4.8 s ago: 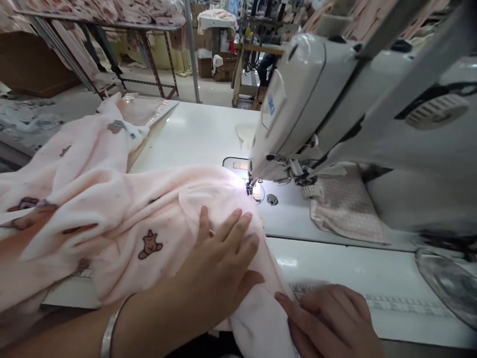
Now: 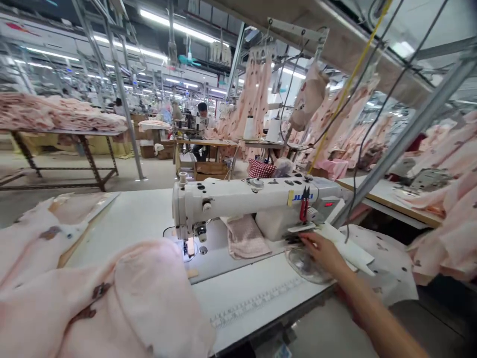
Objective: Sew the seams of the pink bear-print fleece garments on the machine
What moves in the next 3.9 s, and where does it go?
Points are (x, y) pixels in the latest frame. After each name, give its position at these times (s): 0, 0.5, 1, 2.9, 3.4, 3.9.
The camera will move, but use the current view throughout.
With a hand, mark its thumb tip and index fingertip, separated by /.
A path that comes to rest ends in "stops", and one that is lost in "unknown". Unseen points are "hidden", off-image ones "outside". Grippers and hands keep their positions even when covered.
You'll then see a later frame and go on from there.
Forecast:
metal bobbin case: hidden (241, 271) hidden (146, 321) (152, 330) (143, 351)
white thread bobbin: hidden hidden (236, 268) hidden (190, 308) hidden
black scissors: (297, 238) (301, 242) (324, 226) hidden hidden hidden
right hand: (297, 242)/(295, 238) (302, 241)/(302, 242) (319, 230)/(316, 225) unknown

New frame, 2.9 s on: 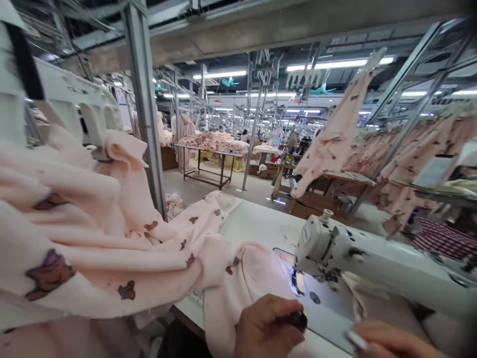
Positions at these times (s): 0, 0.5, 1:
metal bobbin case: (297, 320) (298, 332) (296, 341)
left hand: (305, 337)/(302, 309) (298, 343)/(304, 324) (297, 344)/(297, 330)

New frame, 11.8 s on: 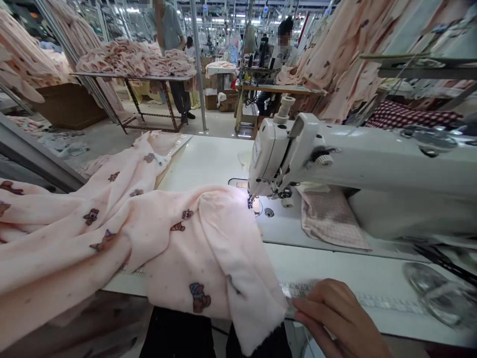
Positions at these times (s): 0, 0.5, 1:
right hand: (306, 313)/(296, 306) (283, 292)/(271, 285) (262, 250)/(254, 245)

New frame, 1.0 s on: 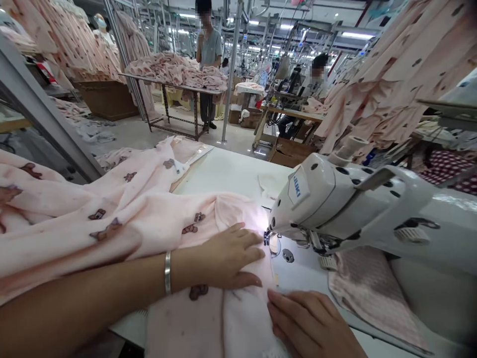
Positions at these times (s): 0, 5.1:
left hand: (262, 285)/(264, 259) (270, 266)/(263, 259)
right hand: (280, 315)/(268, 301) (292, 351)/(274, 338)

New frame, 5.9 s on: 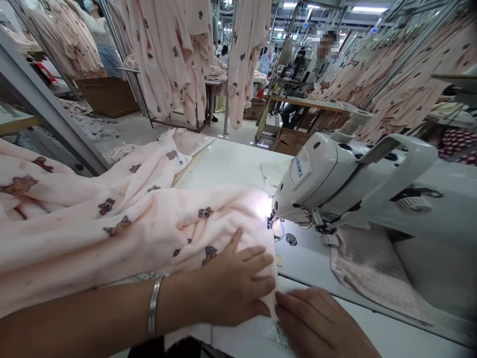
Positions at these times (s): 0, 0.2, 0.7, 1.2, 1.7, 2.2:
pink bear-print fleece garment: (160, 229) (167, 207) (167, 193) (129, 234) (129, 230) (134, 231)
left hand: (272, 313)/(274, 284) (265, 264)/(265, 246) (266, 220)/(265, 210) (269, 283)/(266, 267) (251, 235)/(255, 228) (249, 243)/(265, 237)
right hand: (295, 327)/(277, 314) (281, 271)/(270, 266) (277, 246)/(268, 240) outside/(263, 342) outside outside

